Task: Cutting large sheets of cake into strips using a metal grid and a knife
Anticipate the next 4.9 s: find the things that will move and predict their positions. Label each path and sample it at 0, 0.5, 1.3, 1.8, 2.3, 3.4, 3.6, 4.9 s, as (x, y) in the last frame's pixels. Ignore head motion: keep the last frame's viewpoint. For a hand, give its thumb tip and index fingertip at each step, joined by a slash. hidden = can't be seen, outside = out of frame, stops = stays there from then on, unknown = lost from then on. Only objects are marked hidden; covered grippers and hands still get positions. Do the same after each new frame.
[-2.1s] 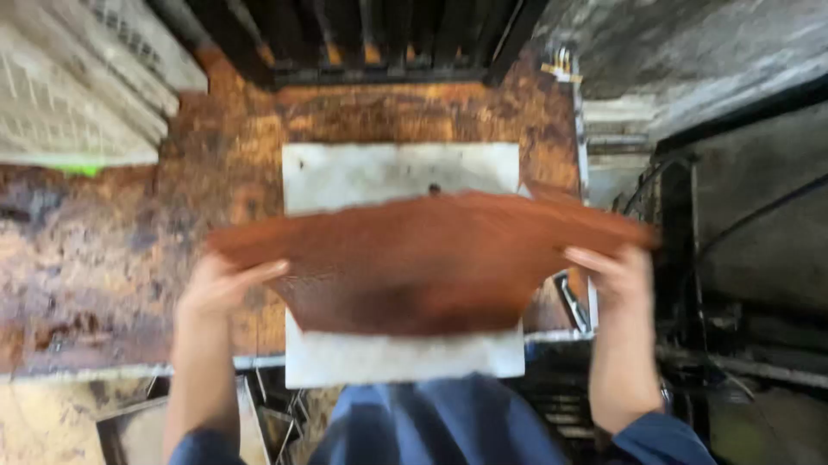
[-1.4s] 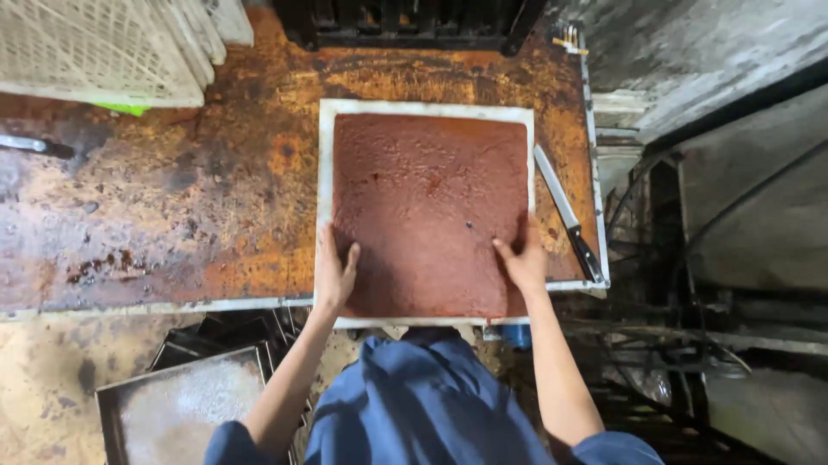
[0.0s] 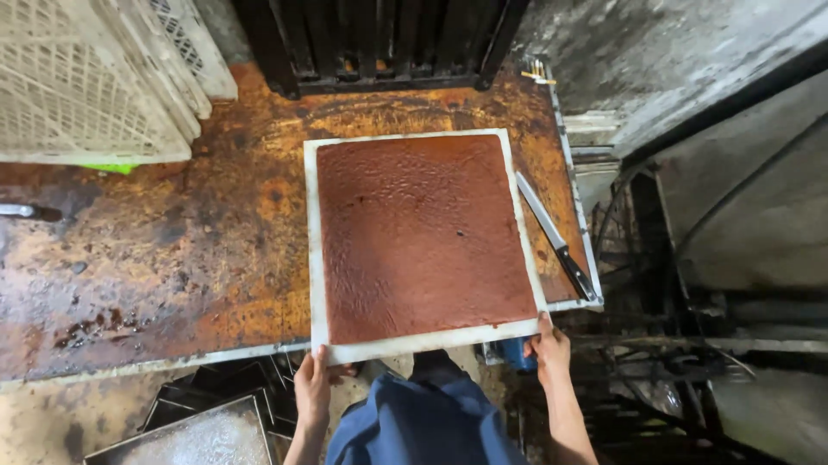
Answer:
black slatted metal grid: (384, 43) (384, 43) (634, 20) outside (444, 193) (414, 234) stops
black slatted metal grid: (384, 36) (384, 36) outside outside (468, 69) stops
long black-handled knife: (556, 239) (556, 239) (556, 239) (556, 239) (556, 239) (556, 239) (556, 239) (538, 238)
left hand: (319, 343)/(333, 356) (280, 162)/(280, 156) (141, 3)/outside outside (280, 280)/(264, 250) (331, 326)/(315, 330) (335, 283)/(310, 286) unknown
right hand: (543, 311)/(543, 333) (602, 84)/(590, 95) (769, 2)/(768, 34) (788, 27)/(778, 46) (676, 222)/(672, 221) (532, 323)/(542, 337) (533, 322)/(543, 336) (537, 271)/(556, 250)

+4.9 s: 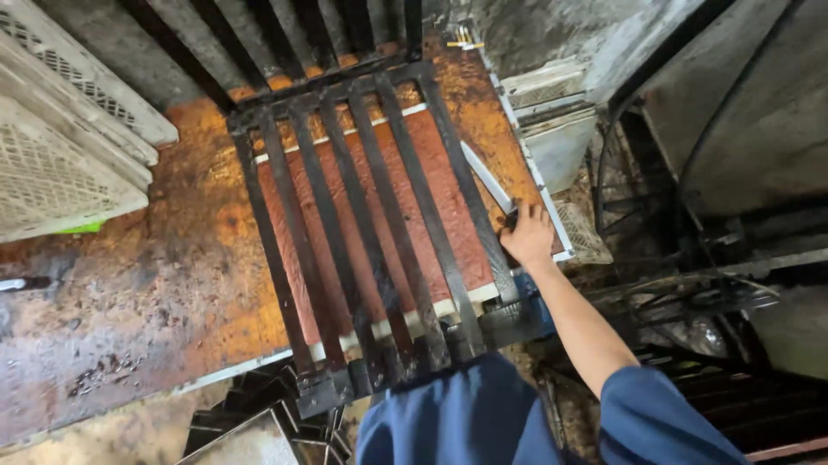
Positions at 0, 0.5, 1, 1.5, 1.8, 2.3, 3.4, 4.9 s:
long black-handled knife: (498, 196) (510, 179) (441, 144) (428, 144) (427, 162) (426, 178) (438, 204) (458, 253)
right hand: (510, 229)/(524, 204) (517, 215)/(527, 199) (441, 181)/(447, 169) (430, 171)/(445, 170) (422, 185)/(441, 174) (424, 181)/(440, 181) (437, 219)/(438, 208) (461, 251)/(465, 244)

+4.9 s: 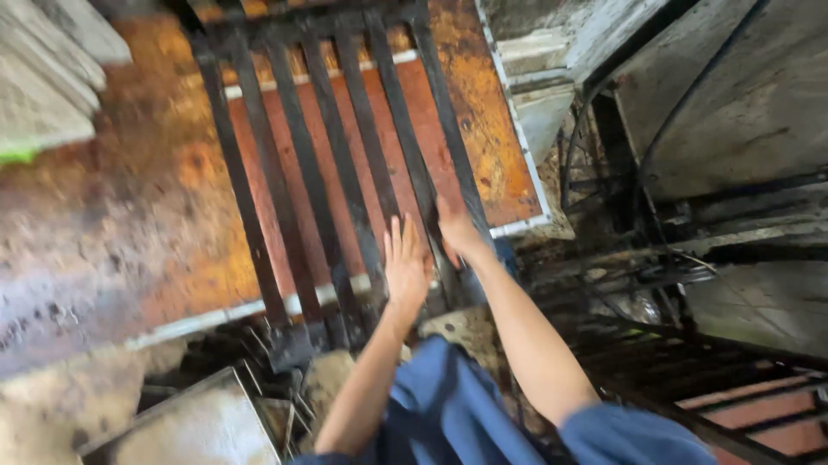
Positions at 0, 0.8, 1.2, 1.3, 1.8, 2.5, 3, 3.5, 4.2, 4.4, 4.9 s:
long black-handled knife: (440, 217) (454, 269) (461, 290) (464, 298) (477, 317) (369, 109) (368, 122) (375, 140) (388, 188) (403, 237) (418, 284)
left hand: (427, 261)/(413, 228) (428, 259)/(413, 226) (429, 259)/(413, 227) (429, 258)/(413, 226) (429, 256)/(412, 225) (396, 277)/(387, 237) (397, 277)/(388, 240) (394, 277)/(385, 238) stops
right hand: (442, 215)/(445, 210) (452, 272)/(452, 311) (457, 294)/(466, 322) (460, 311)/(471, 334) (480, 352)/(491, 368) (369, 125)/(375, 158) (356, 115)/(370, 148) (374, 151)/(376, 171) (383, 180)/(392, 215) (396, 232)/(402, 263) (415, 281)/(423, 314)

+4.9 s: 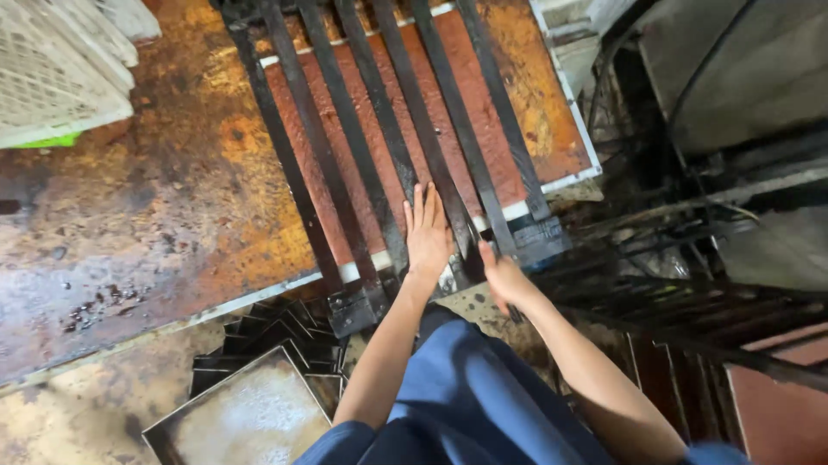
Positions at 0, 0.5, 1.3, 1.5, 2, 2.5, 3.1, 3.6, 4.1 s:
long black-handled knife: (481, 240) (493, 261) (492, 258) (490, 256) (480, 251) (387, 73) (383, 92) (405, 119) (412, 132)
left hand: (452, 232)/(442, 192) (452, 232)/(441, 193) (453, 227)/(441, 189) (452, 227)/(441, 190) (422, 248)/(414, 210) (425, 246)/(408, 202) stops
right hand: (481, 237)/(486, 272) (484, 268)/(495, 304) (492, 283)/(509, 305) (494, 276)/(503, 294) (481, 266)/(492, 270) (382, 91)/(401, 116) (372, 104)/(395, 130) (393, 125)/(408, 150) (408, 135)/(422, 157)

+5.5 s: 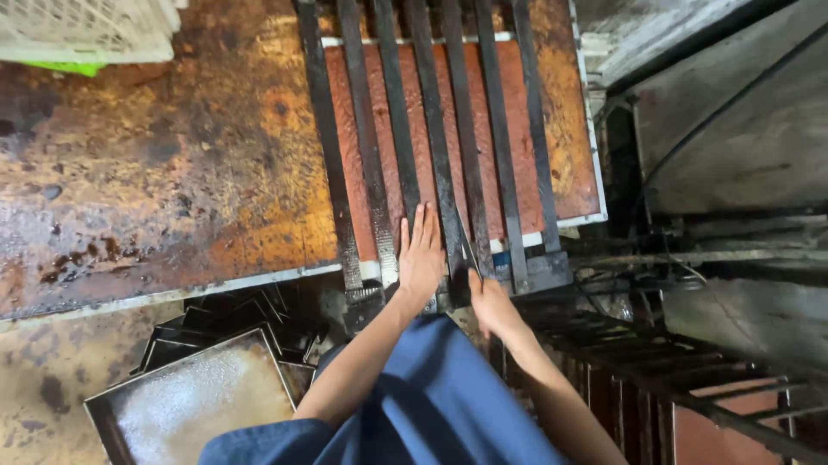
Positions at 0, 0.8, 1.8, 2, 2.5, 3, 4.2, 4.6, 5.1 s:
long black-handled knife: (470, 258) (462, 235) (485, 310) (480, 299) (483, 309) (491, 323) (413, 119) (414, 134) (413, 142)
left hand: (443, 250)/(437, 212) (442, 250)/(437, 210) (443, 252)/(438, 214) (443, 251)/(439, 214) (444, 249)/(439, 212) (418, 256)/(416, 223) (410, 262)/(408, 225) stops
right hand: (464, 271)/(471, 294) (462, 249)/(466, 290) (476, 325)/(478, 357) (475, 323)/(480, 349) (473, 322)/(476, 350) (477, 348)/(488, 356) (409, 125)/(427, 131) (409, 139)/(424, 148) (409, 144)/(424, 157)

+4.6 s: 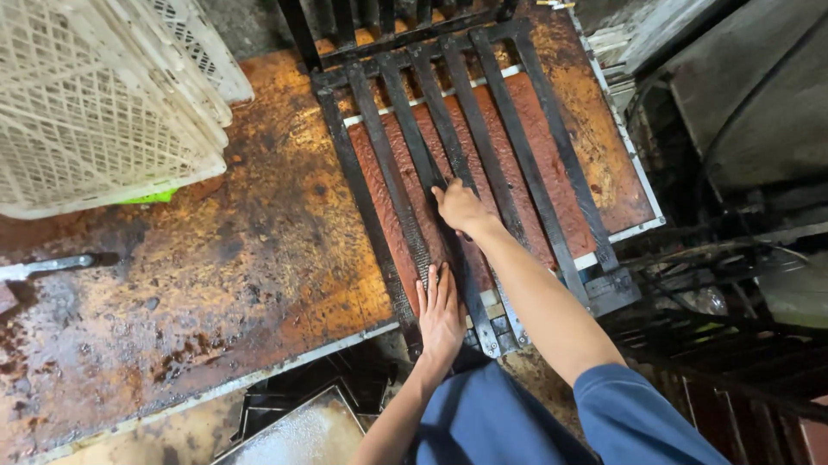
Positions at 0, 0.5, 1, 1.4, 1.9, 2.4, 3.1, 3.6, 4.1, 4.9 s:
long black-handled knife: (440, 183) (441, 192) (445, 211) (455, 234) (468, 264) (482, 294) (503, 357) (488, 315) (492, 343) (515, 383)
right hand: (436, 190)/(453, 193) (437, 196)/(454, 203) (439, 212)/(455, 223) (450, 234)/(463, 244) (456, 260)/(473, 273) (475, 298)/(492, 305) (510, 386)/(509, 346) (480, 337)/(478, 300) (492, 364)/(492, 325) (521, 422)/(516, 378)

